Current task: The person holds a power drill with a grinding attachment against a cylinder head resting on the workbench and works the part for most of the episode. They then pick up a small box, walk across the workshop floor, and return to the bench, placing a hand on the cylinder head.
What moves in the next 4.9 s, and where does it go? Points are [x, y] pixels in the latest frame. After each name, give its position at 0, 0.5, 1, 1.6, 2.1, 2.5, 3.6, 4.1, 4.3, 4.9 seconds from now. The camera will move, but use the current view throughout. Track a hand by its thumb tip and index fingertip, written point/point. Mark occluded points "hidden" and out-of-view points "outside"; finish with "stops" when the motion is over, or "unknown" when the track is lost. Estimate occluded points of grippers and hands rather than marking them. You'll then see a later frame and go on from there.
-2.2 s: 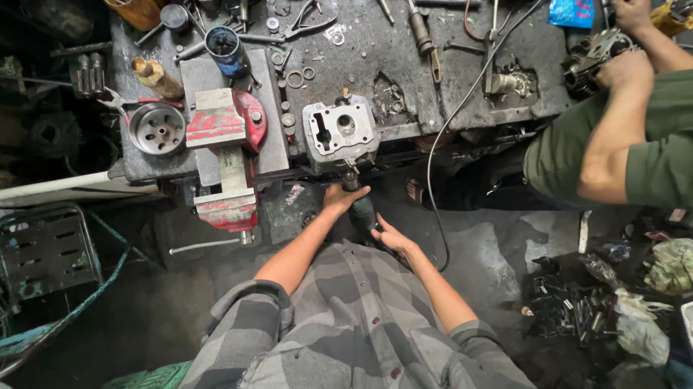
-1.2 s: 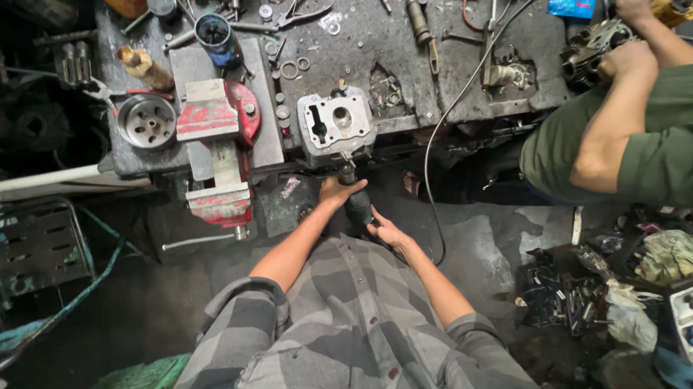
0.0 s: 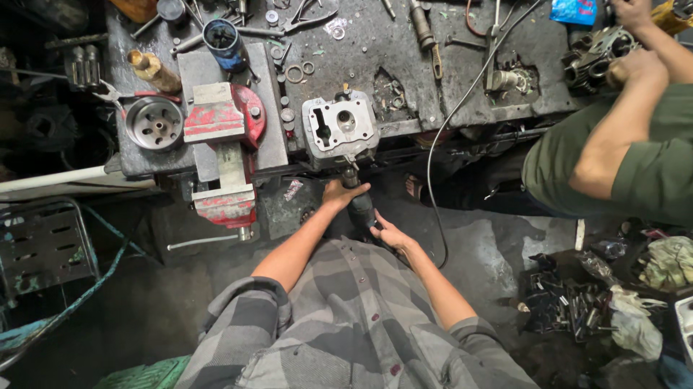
right hand: [368, 228]/[372, 206] [369, 229]/[374, 207] [369, 228]/[373, 208] [369, 228]/[374, 207] [370, 229]/[374, 208] [369, 228]/[373, 208] [369, 227]/[380, 208] [369, 228]/[381, 207] [368, 227]/[381, 208] [369, 212]/[364, 234]

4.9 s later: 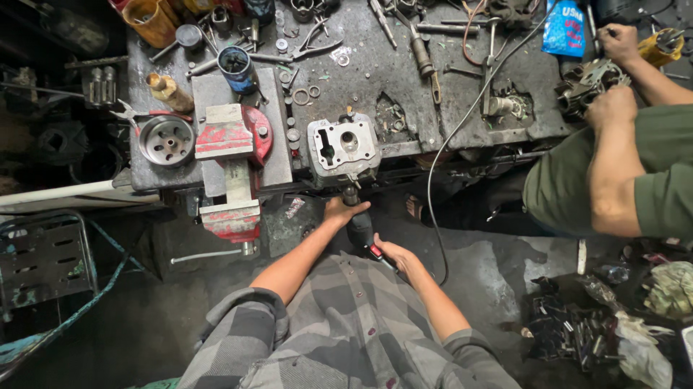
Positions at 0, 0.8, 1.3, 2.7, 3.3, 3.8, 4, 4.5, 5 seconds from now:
right hand: [370, 230]/[364, 252] [370, 240]/[374, 242] [371, 246]/[375, 240] stops

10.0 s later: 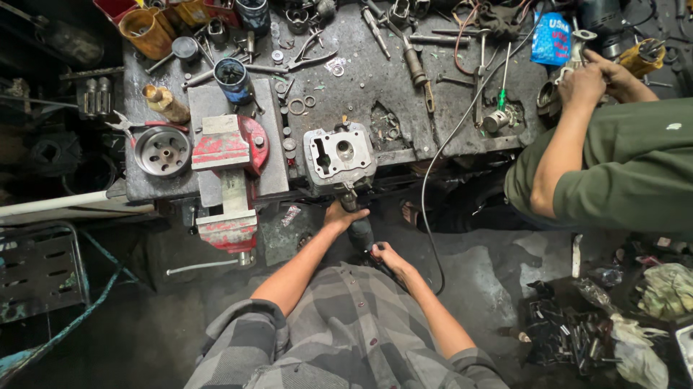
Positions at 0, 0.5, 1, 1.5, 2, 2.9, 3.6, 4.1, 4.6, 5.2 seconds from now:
dark corded power drill: [360, 230] [360, 230] [357, 228] [358, 228] [357, 228] [358, 231] [363, 241] [405, 234] [410, 146] [376, 133]
left hand: [368, 214]/[349, 200] [370, 213]/[349, 197] [368, 210]/[346, 195] [365, 210]/[349, 198] [365, 211]/[348, 198] [368, 213]/[347, 198] [371, 220]/[352, 215] [409, 233]/[402, 199] [341, 237]/[339, 225] [335, 223]/[333, 213]
right hand: [369, 245]/[371, 246] [367, 246]/[369, 242] [364, 246]/[366, 236] [365, 247]/[365, 237] [365, 248]/[367, 238] [366, 250]/[368, 238] [370, 257]/[372, 248] [403, 275]/[402, 251] [427, 183]/[421, 167] [412, 138]/[422, 123]

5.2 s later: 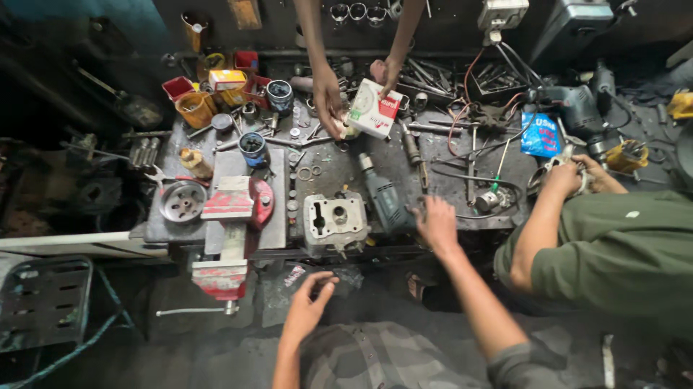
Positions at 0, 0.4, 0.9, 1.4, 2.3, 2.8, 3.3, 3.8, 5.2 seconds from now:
small white and red box: [374, 108] [374, 108] [374, 108] [374, 108] [374, 108] [379, 22] [390, 53] outside [370, 243]
round metal clutch plate: [343, 125] [343, 125] [343, 125] [343, 125] [343, 125] [352, 110] [352, 111] [354, 97] [286, 340]
left hand: [331, 286]/[331, 275] [332, 257]/[333, 249] [347, 253]/[333, 223] [326, 212]/[323, 205] [340, 141]/[330, 144] [348, 140]/[343, 141] [348, 134]/[348, 140] [357, 107]/[349, 111] [276, 341]/[264, 307]
right hand: [414, 211]/[423, 197] [411, 214]/[414, 204] [408, 215]/[417, 200] [410, 214]/[417, 205] [395, 199]/[398, 189] [395, 163]/[407, 150] [381, 142]/[423, 131] [433, 156]/[410, 149] [435, 260]/[403, 247]

